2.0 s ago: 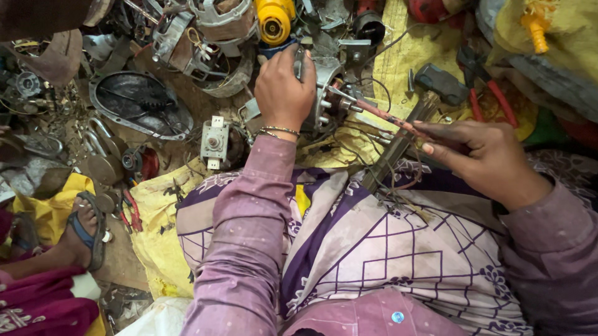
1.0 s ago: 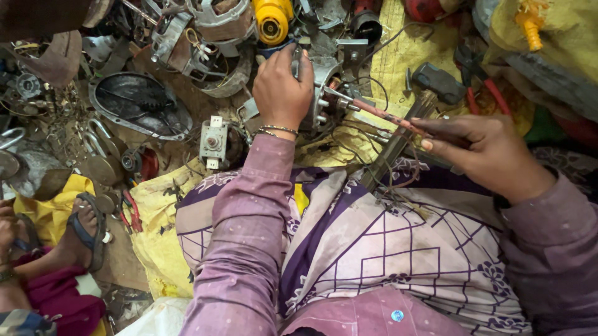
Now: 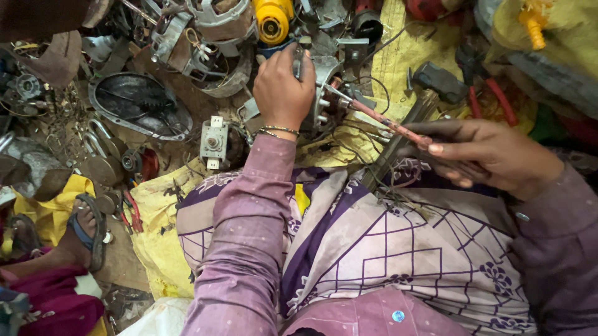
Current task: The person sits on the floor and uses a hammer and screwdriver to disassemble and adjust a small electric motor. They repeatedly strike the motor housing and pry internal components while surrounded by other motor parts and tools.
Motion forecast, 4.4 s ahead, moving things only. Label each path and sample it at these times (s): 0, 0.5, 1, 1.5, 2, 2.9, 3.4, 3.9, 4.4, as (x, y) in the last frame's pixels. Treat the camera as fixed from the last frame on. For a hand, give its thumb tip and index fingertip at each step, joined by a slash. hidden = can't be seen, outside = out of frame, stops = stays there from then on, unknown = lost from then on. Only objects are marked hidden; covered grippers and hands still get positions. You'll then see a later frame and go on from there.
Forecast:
long red-handled screwdriver: (402, 130) (398, 124) (401, 128) (396, 123) (404, 122) (431, 90) (428, 105) (434, 98) (436, 98)
right hand: (430, 147)/(403, 132) (414, 152)/(404, 124) (417, 138)/(397, 125) (415, 150)/(400, 118) (413, 148)/(412, 111) (504, 90)/(493, 88) (461, 112)/(470, 99) (479, 110)/(480, 92) (467, 122)/(486, 96)

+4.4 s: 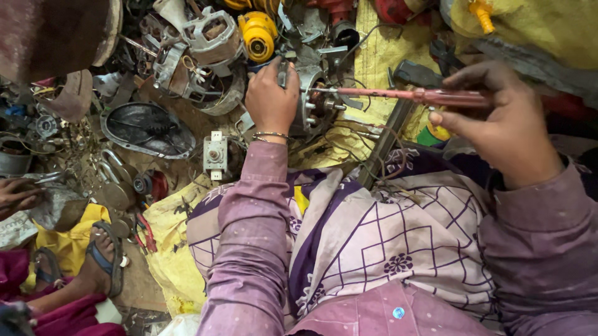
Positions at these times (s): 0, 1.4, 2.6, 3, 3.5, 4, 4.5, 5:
long red-handled screwdriver: (409, 94) (410, 112) (447, 60) (446, 56) (443, 61) (407, 96) (414, 128) (403, 135)
small silver electric motor: (307, 98) (296, 100) (309, 96) (308, 97) (305, 101) (305, 85) (305, 92) (305, 95)
left hand: (291, 66)/(278, 57) (383, 124)/(394, 96) (320, 95)/(313, 69) (314, 90)/(314, 84) (300, 144)/(288, 76) (292, 93)/(289, 59) (286, 59)/(272, 48) (290, 59)/(286, 57)
right hand: (439, 113)/(454, 88) (446, 115)/(442, 102) (466, 83)/(477, 64) (462, 78)/(469, 65) (460, 75)/(466, 64) (427, 115)/(420, 102) (442, 140)/(438, 124) (428, 144)/(416, 123)

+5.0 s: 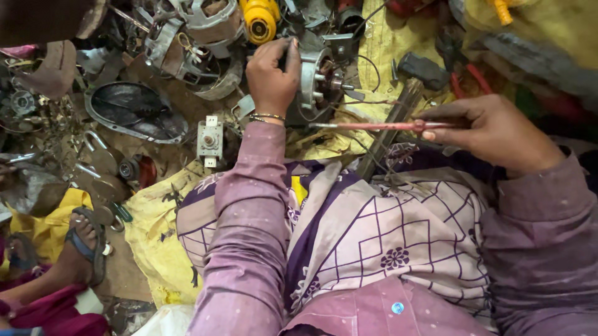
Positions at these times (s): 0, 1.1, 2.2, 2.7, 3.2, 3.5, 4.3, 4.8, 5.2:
long red-handled screwdriver: (406, 126) (411, 118) (408, 123) (394, 134) (398, 136) (399, 130) (394, 137) (392, 139) (396, 133)
right hand: (431, 135)/(420, 114) (435, 123)/(427, 114) (429, 127)/(417, 126) (403, 148)/(402, 128) (425, 132)/(415, 134) (420, 147)/(433, 125) (407, 148)/(419, 136) (422, 143)/(412, 145) (436, 127)/(415, 128)

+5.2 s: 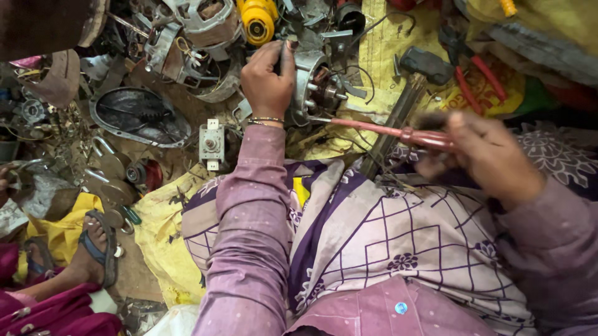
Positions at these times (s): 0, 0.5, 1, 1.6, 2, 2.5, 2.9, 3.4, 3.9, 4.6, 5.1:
long red-handled screwdriver: (397, 133) (386, 144) (377, 145) (367, 141) (350, 134) (347, 103) (344, 107) (344, 98) (348, 105) (359, 96) (349, 101)
small silver electric motor: (303, 85) (304, 85) (304, 85) (305, 83) (304, 83) (304, 78) (307, 80) (310, 79) (309, 79) (310, 80) (301, 105)
left hand: (287, 46)/(284, 44) (288, 44)/(285, 44) (289, 44)/(286, 43) (291, 42)/(287, 42) (290, 42)/(286, 42) (285, 36)/(283, 43) (287, 38)/(285, 44) (290, 36)/(288, 41) (290, 35)/(287, 41) (295, 38)/(291, 43) (314, 67)/(283, 66)
right hand: (438, 127)/(417, 128) (401, 155)/(404, 140) (383, 153)/(392, 145) (359, 148)/(378, 137) (341, 139)/(359, 131) (320, 108)/(327, 98) (321, 107)/(330, 104) (320, 107)/(330, 101) (324, 115)/(334, 102) (340, 93)/(349, 92) (340, 103)/(351, 114)

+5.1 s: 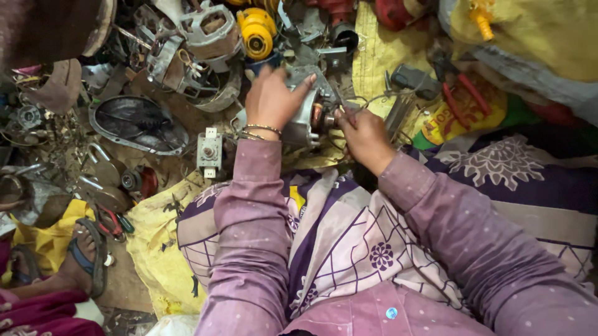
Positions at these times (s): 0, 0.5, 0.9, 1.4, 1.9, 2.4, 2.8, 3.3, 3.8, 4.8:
long red-handled screwdriver: (347, 112) (349, 116) (335, 118) (437, 94) (374, 173) (356, 170) (356, 173) (354, 173) (357, 173) (359, 169)
small silver electric motor: (301, 114) (298, 122) (307, 94) (304, 94) (303, 94) (307, 93) stops
left hand: (315, 79)/(285, 77) (294, 78)/(278, 88) (294, 55)/(273, 49) (289, 55)/(286, 54) (285, 58)/(282, 58) (289, 56)/(285, 58) (290, 57)/(287, 57) (290, 56)/(288, 59) (290, 56)/(287, 57) (288, 56)/(287, 63)
right hand: (338, 114)/(349, 125) (341, 114)/(348, 124) (337, 127)/(341, 122) (405, 87)/(402, 87) (372, 206)/(375, 186) (372, 200)/(371, 173) (371, 201)/(370, 176) (369, 201)/(369, 177) (371, 201)/(370, 176) (374, 187)/(363, 175)

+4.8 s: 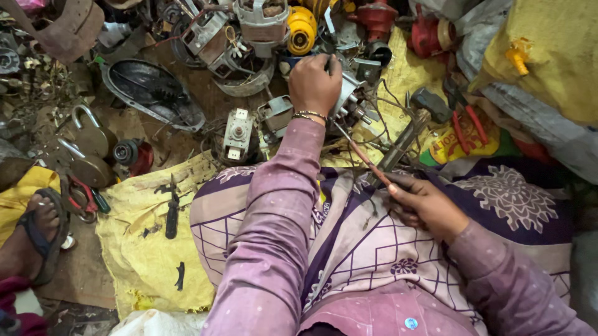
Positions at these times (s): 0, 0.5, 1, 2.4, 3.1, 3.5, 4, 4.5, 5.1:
long red-handled screwdriver: (378, 173) (375, 176) (374, 169) (371, 173) (398, 177) (400, 171) stops
left hand: (334, 57)/(328, 64) (332, 57)/(327, 67) (332, 56)/(328, 66) (326, 56)/(324, 62) (332, 49)/(329, 54) stops
right hand: (393, 190)/(380, 180) (394, 190)/(379, 189) (382, 189)/(382, 167) (377, 191)/(377, 172) (406, 205)/(409, 176) (409, 201)/(413, 176) (407, 199)/(411, 174) (417, 183)/(403, 173) (407, 183)/(399, 169)

